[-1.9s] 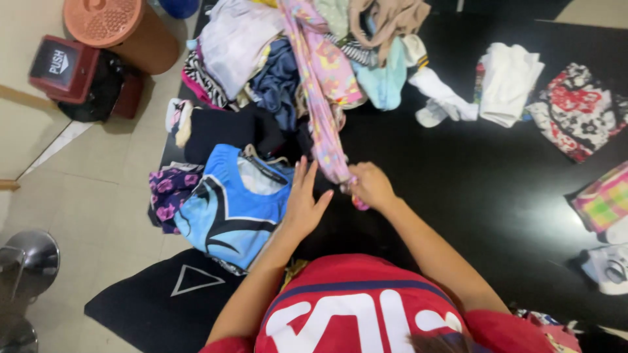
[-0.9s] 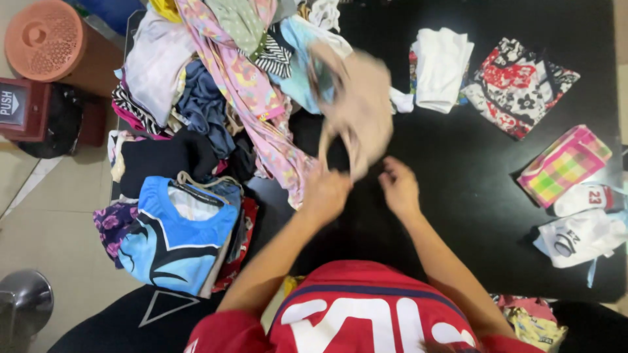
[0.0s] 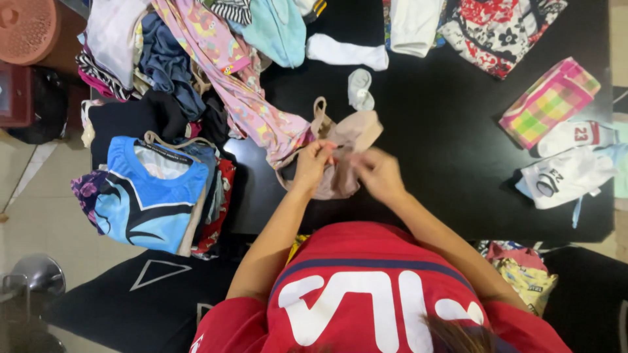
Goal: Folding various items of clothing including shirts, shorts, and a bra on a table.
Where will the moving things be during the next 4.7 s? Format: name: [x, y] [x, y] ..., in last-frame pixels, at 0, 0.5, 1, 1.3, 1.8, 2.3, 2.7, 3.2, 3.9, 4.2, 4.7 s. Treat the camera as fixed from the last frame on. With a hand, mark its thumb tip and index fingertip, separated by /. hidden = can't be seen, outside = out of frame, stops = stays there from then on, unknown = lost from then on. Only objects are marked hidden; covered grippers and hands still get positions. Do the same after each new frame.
beige sports bra: [341, 152] [342, 150] [336, 155] [324, 155] [346, 170] [340, 165] [358, 146] [340, 138] [337, 144] [334, 146] [340, 143]
left hand: [331, 148]/[335, 148] [350, 160]/[352, 155] [363, 176]/[353, 148] [337, 158]/[335, 136] [340, 170]/[344, 156] [332, 139]/[339, 132] [302, 150]/[304, 139] [330, 143]/[332, 138] [324, 132]/[344, 138] [313, 133]/[321, 147] [307, 132]/[310, 135]
right hand: [348, 170]/[345, 167] [364, 158]/[363, 136] [371, 148]/[356, 131] [354, 156]/[352, 141] [357, 137]/[348, 138] [358, 133]/[362, 137] [376, 121]/[376, 122] [361, 118]/[353, 125] [343, 155]/[345, 151] [357, 146]/[358, 143] [379, 134]/[375, 128]

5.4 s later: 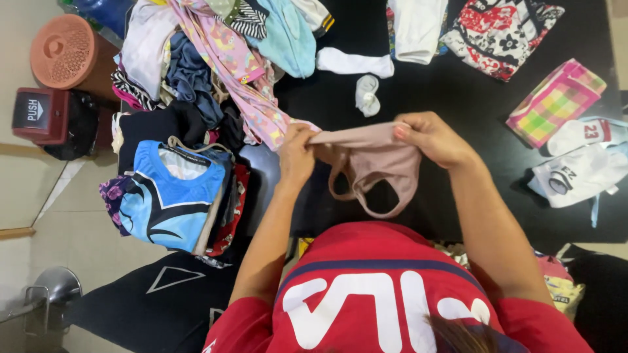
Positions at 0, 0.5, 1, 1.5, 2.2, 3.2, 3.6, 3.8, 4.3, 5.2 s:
beige sports bra: [368, 159] [364, 125] [374, 129] [382, 139] [363, 144] [390, 162] stops
left hand: [310, 142]/[316, 132] [328, 148]/[315, 131] [306, 140]/[294, 138] [319, 155]/[308, 156] [364, 211]/[356, 203] [320, 176]/[319, 171] [331, 188]/[322, 177] [316, 188]/[313, 184] [332, 164]/[329, 156] [316, 141]/[313, 123]
right hand: [396, 131]/[395, 140] [428, 121]/[429, 119] [455, 102]/[451, 99] [462, 103]/[462, 103] [428, 125]/[424, 121] [374, 179]/[371, 157] [369, 197]/[368, 171] [372, 195]/[368, 170] [400, 160]/[404, 154] [427, 133]/[435, 131]

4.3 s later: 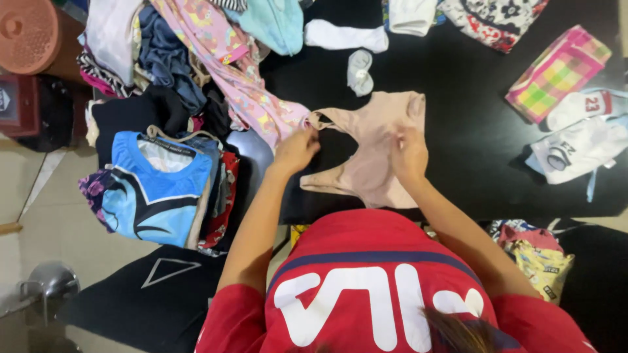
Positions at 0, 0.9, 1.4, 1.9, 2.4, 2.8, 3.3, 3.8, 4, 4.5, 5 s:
beige sports bra: [375, 147] [375, 142] [371, 138] [376, 144] [377, 144] [372, 143] [378, 145] [361, 147] [356, 155] [375, 157] [331, 162]
left hand: [317, 147]/[313, 138] [299, 123]/[295, 103] [359, 145]/[352, 120] [377, 134]/[386, 109] [370, 155]/[371, 133] [367, 156]/[356, 155] [365, 144]/[363, 131] [343, 143]/[328, 119] [339, 128]/[323, 102] [365, 176]/[363, 145] [312, 147]/[302, 129]
right hand: [387, 140]/[392, 133] [414, 110]/[423, 108] [378, 165]/[385, 138] [380, 195]/[374, 170] [394, 165]/[395, 147] [394, 146]/[406, 142] [386, 145]/[390, 114] [388, 139]/[394, 130] [384, 131]/[391, 125] [388, 155]/[392, 143] [334, 160]/[341, 142]

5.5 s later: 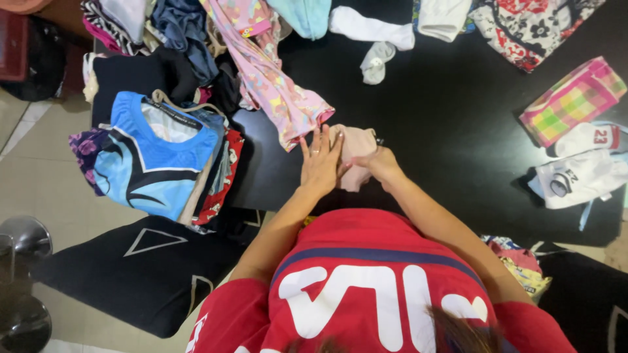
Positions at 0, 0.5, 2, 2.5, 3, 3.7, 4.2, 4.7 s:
beige sports bra: [348, 157] [299, 123] [129, 69] [125, 57] [127, 56] [133, 68] stops
pink patterned leggings: [267, 80] [267, 80] [267, 80] [267, 80] [275, 10] [275, 55] [377, 89] [360, 101]
left hand: [351, 164]/[340, 132] [319, 143]/[303, 112] [188, 79]/[171, 55] [194, 76]/[173, 46] [193, 74]/[172, 44] [241, 45]/outside [296, 74]/[298, 54] [364, 130]/[374, 112]
right hand: [354, 159]/[364, 147] [320, 134]/[321, 118] [196, 78]/[188, 58] [213, 17]/outside [265, 29]/[268, 33] [327, 141]/[322, 138] [519, 146]/[512, 145] [370, 118]/[374, 105]

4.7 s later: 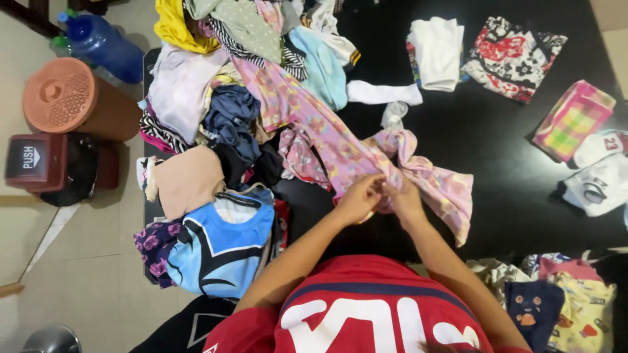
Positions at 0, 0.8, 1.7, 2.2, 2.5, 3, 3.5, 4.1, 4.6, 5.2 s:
pink patterned leggings: [368, 167] [415, 191] [419, 214] [400, 202] [425, 189] [458, 193] [446, 196] [453, 197] [444, 200] [443, 194]
left hand: [378, 196]/[383, 177] [396, 194]/[408, 161] [421, 191]/[417, 176] [323, 140]/[323, 143] [410, 190]/[403, 166] [409, 174]/[413, 166] [402, 179]/[397, 170] [396, 187]/[391, 181] [393, 184]/[392, 174] [383, 180]/[394, 173]
right hand: [381, 183]/[382, 170] [474, 227]/[469, 231] [434, 159]/[424, 157] [407, 177]/[407, 152] [415, 160]/[409, 155] [414, 193]/[418, 166] [424, 180]/[418, 173] [446, 178]/[433, 167] [433, 180]/[424, 168] [411, 197]/[415, 183]

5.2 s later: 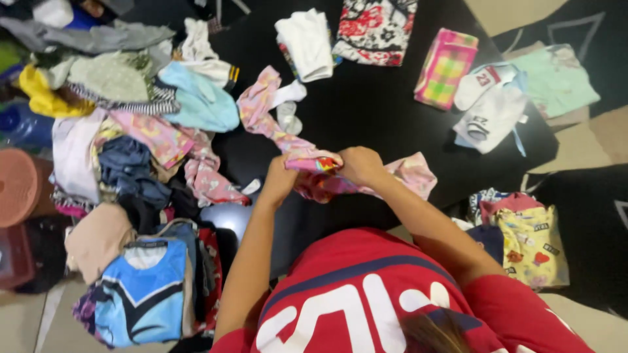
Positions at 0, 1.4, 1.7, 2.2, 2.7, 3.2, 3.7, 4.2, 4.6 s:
pink patterned leggings: [319, 169] [313, 170] [308, 158] [304, 167] [308, 158] stops
left hand: [300, 168]/[309, 158] [294, 160]/[301, 153] [303, 157]/[303, 150] [290, 152]/[296, 146] [301, 158]/[305, 151] [315, 169]/[313, 159] [311, 164]/[308, 150] [301, 150]/[304, 145] [309, 163]/[311, 159]
right hand: [334, 175]/[334, 160] [323, 168]/[326, 157] [322, 149]/[313, 139] [312, 163]/[309, 153] [321, 152]/[323, 142] [325, 144]/[317, 137] [328, 142]/[316, 137] [321, 157]/[313, 151] [326, 144]/[319, 136]

